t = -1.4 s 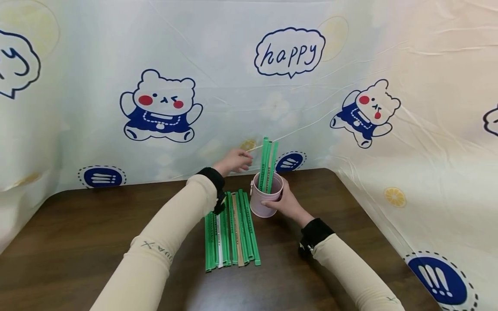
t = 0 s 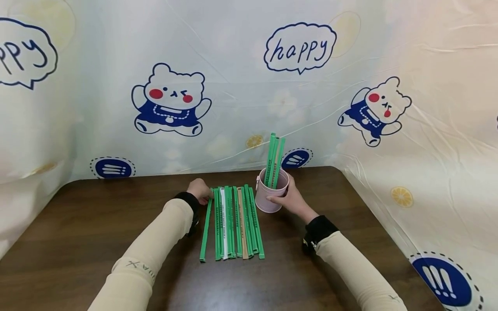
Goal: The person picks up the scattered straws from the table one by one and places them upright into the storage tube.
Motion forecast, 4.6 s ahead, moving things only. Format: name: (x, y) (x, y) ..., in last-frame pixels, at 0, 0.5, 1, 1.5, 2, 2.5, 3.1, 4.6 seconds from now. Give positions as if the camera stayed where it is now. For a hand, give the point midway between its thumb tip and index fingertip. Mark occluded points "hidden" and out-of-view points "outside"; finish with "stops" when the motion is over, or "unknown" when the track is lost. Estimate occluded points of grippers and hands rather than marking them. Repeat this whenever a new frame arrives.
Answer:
green wrapped straw: (207, 225) (204, 221) (221, 159) (264, 132) (269, 157) (268, 162) stops
left hand: (204, 196) (204, 191) (215, 134) (258, 104) (264, 137) (261, 145) (261, 145) (223, 160)

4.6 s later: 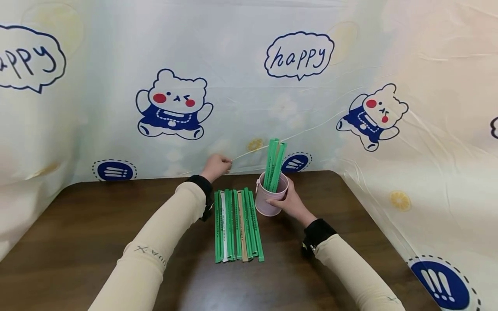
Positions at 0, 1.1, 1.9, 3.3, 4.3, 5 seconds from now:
green wrapped straw: (217, 227) (218, 225) (211, 224) (225, 167) (258, 138) (271, 150)
left hand: (224, 163) (209, 201) (208, 196) (222, 139) (254, 111) (267, 129)

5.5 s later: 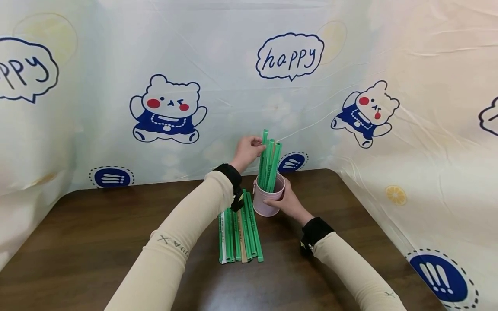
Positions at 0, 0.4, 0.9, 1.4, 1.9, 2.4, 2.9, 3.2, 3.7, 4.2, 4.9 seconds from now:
green wrapped straw: (220, 230) (220, 230) (220, 230) (220, 230) (220, 230) (220, 230) (220, 230) (219, 226) (214, 223) (211, 213) (236, 164)
left hand: (258, 143) (256, 152) (258, 160) (241, 163) (208, 198) (210, 203) (211, 201) (210, 203) (210, 200) (208, 190) (233, 136)

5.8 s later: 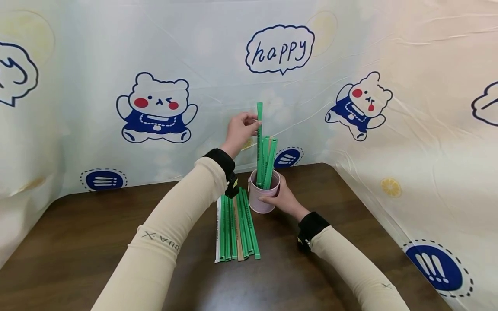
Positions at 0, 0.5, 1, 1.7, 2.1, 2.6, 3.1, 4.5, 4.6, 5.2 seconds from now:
green wrapped straw: (260, 144) (259, 155) (258, 161) (259, 162) (259, 162) (259, 162) (259, 162) hidden hidden hidden
left hand: (253, 120) (253, 136) (252, 148) (243, 153) (226, 165) (209, 196) (210, 202) stops

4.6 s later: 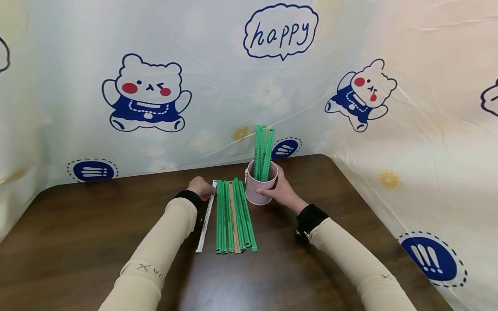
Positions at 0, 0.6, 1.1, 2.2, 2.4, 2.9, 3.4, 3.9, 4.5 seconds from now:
white wrapped straw: (207, 217) (206, 217) (206, 218) (206, 218) (207, 217) (209, 194) (230, 142) (244, 130) (253, 149)
left hand: (205, 193) (205, 193) (205, 194) (204, 194) (204, 193) (209, 170) (220, 117) (233, 107) (246, 134)

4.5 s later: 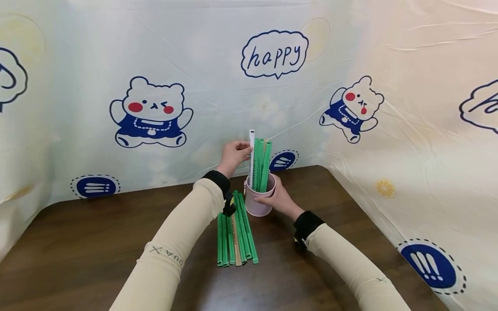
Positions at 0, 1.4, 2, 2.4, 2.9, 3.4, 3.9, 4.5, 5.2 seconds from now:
green wrapped straw: (219, 232) (219, 232) (219, 232) (221, 230) (217, 229) (209, 228) (208, 215) (236, 166) (251, 148)
left hand: (245, 146) (231, 158) (211, 197) (211, 201) (212, 201) (209, 197) (213, 182) (229, 134) (242, 123)

